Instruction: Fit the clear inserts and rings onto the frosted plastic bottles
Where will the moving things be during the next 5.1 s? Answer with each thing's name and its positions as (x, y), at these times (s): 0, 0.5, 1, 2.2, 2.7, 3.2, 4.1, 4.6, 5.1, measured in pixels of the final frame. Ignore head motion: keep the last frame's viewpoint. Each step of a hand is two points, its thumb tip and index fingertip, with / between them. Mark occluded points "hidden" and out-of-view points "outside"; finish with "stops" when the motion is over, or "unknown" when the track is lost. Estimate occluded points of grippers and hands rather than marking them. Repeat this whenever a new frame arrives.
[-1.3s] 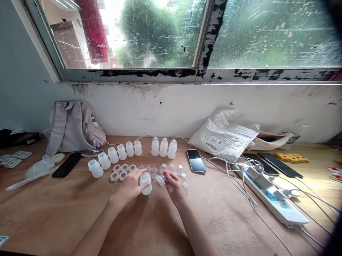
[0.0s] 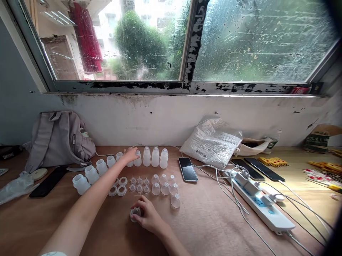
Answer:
frosted plastic bottle: (147, 158) (147, 158) (147, 158) (147, 158) (147, 158) (147, 158) (146, 158) (136, 207) (146, 206)
white screw ring: (135, 215) (136, 208) (137, 207) (100, 203) stops
clear nipple insert: (136, 211) (138, 206) (140, 204) (133, 195) stops
clear bottle cap: (147, 149) (147, 149) (147, 149) (147, 149) (147, 149) (147, 149) (144, 151) (148, 168) (154, 191)
left hand: (140, 156)/(138, 151) (128, 194)/(133, 189) (137, 213)/(141, 200) (99, 207)/(97, 199) (98, 207)/(96, 198) (104, 200)/(105, 193) (146, 153)/(146, 146) (135, 203)/(137, 195) (150, 220)/(149, 205)
right hand: (133, 218)/(132, 210) (134, 210)/(138, 206) (134, 207)/(142, 206) (132, 201)/(132, 192) (136, 199)/(133, 194) (147, 204)/(144, 204) (153, 202)/(149, 201) (155, 199)/(153, 197) (154, 201)/(152, 192)

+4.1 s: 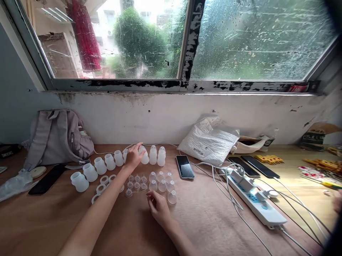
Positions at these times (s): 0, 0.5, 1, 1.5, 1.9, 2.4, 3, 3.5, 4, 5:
frosted plastic bottle: (144, 156) (133, 204) (143, 203) (144, 216) (135, 203) (136, 199) (139, 212) (132, 209) (136, 211) (143, 157)
clear bottle cap: (142, 149) (146, 166) (151, 187) (156, 189) (168, 181) (162, 197) hidden hidden (163, 197) (163, 197)
white screw ring: hidden hidden (148, 192) (151, 197) (140, 186) (139, 188) (142, 196) (143, 188) (150, 188) (142, 213)
clear nipple insert: hidden hidden hidden hidden (142, 179) (141, 182) (144, 183) (146, 185) (154, 183) (144, 210)
left hand: (144, 151)/(143, 144) (132, 199)/(134, 191) (147, 215)/(146, 201) (141, 215)/(153, 213) (136, 202)/(142, 198) (139, 207)/(138, 200) (139, 209)/(144, 211) (128, 204)/(142, 207) (134, 201)/(149, 204) (146, 155)/(144, 148)
right hand: (150, 198)/(146, 197) (152, 195)/(150, 194) (151, 197)/(149, 188) (156, 191)/(153, 190) (166, 185)/(167, 177) (157, 196)/(159, 184) (140, 191)/(137, 193) (148, 186)/(146, 184) (157, 181)/(155, 177) (144, 209)/(141, 210)

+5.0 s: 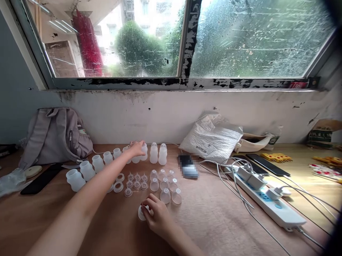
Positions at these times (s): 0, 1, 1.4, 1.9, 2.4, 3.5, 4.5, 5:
frosted plastic bottle: (154, 154) (154, 154) (154, 154) (154, 154) (154, 154) (154, 154) (154, 154) (129, 194)
white screw ring: (142, 213) (142, 207) (137, 208) (107, 202) (104, 198) stops
clear nipple insert: (145, 209) (145, 205) (140, 205) (139, 194) (135, 194) stops
clear bottle cap: (154, 146) (154, 146) (154, 146) (154, 146) (154, 146) (154, 146) (155, 146) (155, 165)
left hand: (146, 153)/(144, 145) (138, 175)/(142, 168) (137, 219)/(141, 201) (108, 207)/(109, 196) (105, 201)/(103, 190) (105, 201)/(102, 193) (158, 150)/(155, 146) (133, 192)/(129, 179)
right hand: (144, 208)/(141, 209) (144, 207)/(146, 206) (137, 207)/(143, 208) (139, 198)/(140, 193) (138, 194)/(138, 194) (137, 193)/(137, 192) (151, 202)/(147, 202) (152, 202)/(148, 200)

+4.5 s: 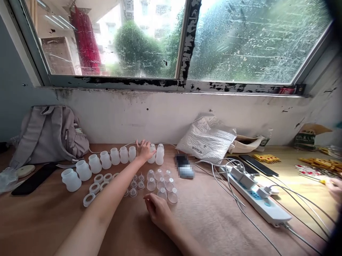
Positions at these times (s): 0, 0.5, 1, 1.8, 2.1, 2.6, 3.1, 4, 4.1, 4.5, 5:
frosted plastic bottle: (151, 154) (126, 194) (144, 203) (149, 211) (151, 205) (131, 194) (130, 192) (140, 203) (141, 204) (125, 217) (135, 220)
clear bottle cap: (152, 146) (153, 166) (153, 196) (162, 205) (167, 199) (175, 189) (151, 196) stops
white screw ring: hidden hidden hidden hidden hidden (135, 188) (134, 186) (144, 196) (145, 195) (135, 188) (145, 194)
clear nipple insert: hidden hidden hidden hidden hidden (139, 184) (138, 182) (138, 183) (138, 183) (138, 183) (147, 189)
left hand: (156, 150)/(152, 146) (130, 191)/(127, 178) (149, 212)/(146, 193) (146, 212)/(149, 201) (140, 207)/(150, 196) (131, 196)/(132, 185) (130, 194)/(129, 183) (142, 211)/(142, 202) (144, 216)/(145, 203) (122, 218)/(135, 212) (138, 221)/(146, 216)
right hand: (148, 201)/(144, 201) (149, 201)/(145, 199) (157, 205)/(154, 191) (159, 202)/(159, 210) (161, 195)/(161, 205) (177, 182)/(175, 186) (148, 196)/(149, 189) (136, 192)/(146, 199) (137, 193)/(148, 199) (143, 187)/(145, 183) (147, 184)/(149, 189)

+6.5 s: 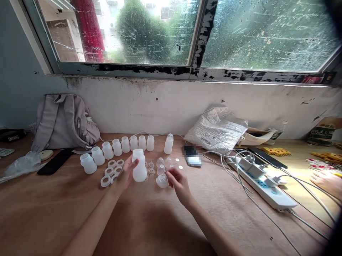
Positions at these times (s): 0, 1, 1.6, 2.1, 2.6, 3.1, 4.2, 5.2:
frosted plastic bottle: (139, 166) (160, 143) stops
white screw ring: (162, 181) (162, 198) (162, 198) (161, 199) (156, 194) (153, 193) (135, 192) (125, 181)
clear nipple insert: (165, 177) (163, 195) (164, 196) (163, 196) (159, 193) (156, 191) (140, 189) (151, 178)
left hand: (138, 158)/(143, 154) (164, 145)/(161, 137) (163, 145)/(160, 137) (163, 144)/(160, 136) (148, 171)/(152, 164) (144, 197)/(146, 188) (139, 195)/(141, 187) (129, 181)/(123, 173)
right hand: (167, 172)/(166, 175) (163, 200)/(161, 195) (163, 201)/(161, 195) (162, 201)/(160, 195) (160, 196)/(160, 196) (157, 190)/(157, 194) (143, 191)/(139, 187) (153, 179)/(152, 176)

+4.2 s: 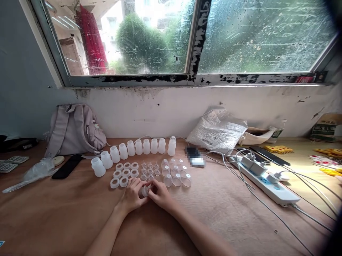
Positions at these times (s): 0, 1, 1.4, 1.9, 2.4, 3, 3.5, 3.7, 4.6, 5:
frosted plastic bottle: (172, 147) (172, 147) (172, 147) (172, 147) (172, 147) (173, 149) (153, 189) (155, 197) (139, 192) (157, 199)
white screw ring: (144, 191) (133, 182) stops
clear nipple insert: (148, 188) (157, 178) stops
clear bottle cap: (173, 139) (173, 139) (173, 139) (173, 139) (173, 139) (175, 144) (163, 183) (164, 184) (171, 188) hidden
left hand: (147, 195)/(149, 186) (137, 182)/(131, 175) (136, 182)/(132, 175) (136, 183)/(132, 175) (137, 180)/(134, 173) (138, 181)/(139, 176) (154, 192)/(153, 180) (157, 200)/(156, 186) (144, 196)/(142, 184) (165, 207)/(161, 197)
right hand: (151, 191)/(147, 187) (159, 180)/(158, 176) (158, 179)/(158, 178) (157, 178)/(157, 176) (168, 153)/(168, 146) (172, 146)/(175, 139) (157, 181)/(158, 177) (161, 182)/(163, 190) (168, 190)/(170, 185) (155, 185)/(163, 192)

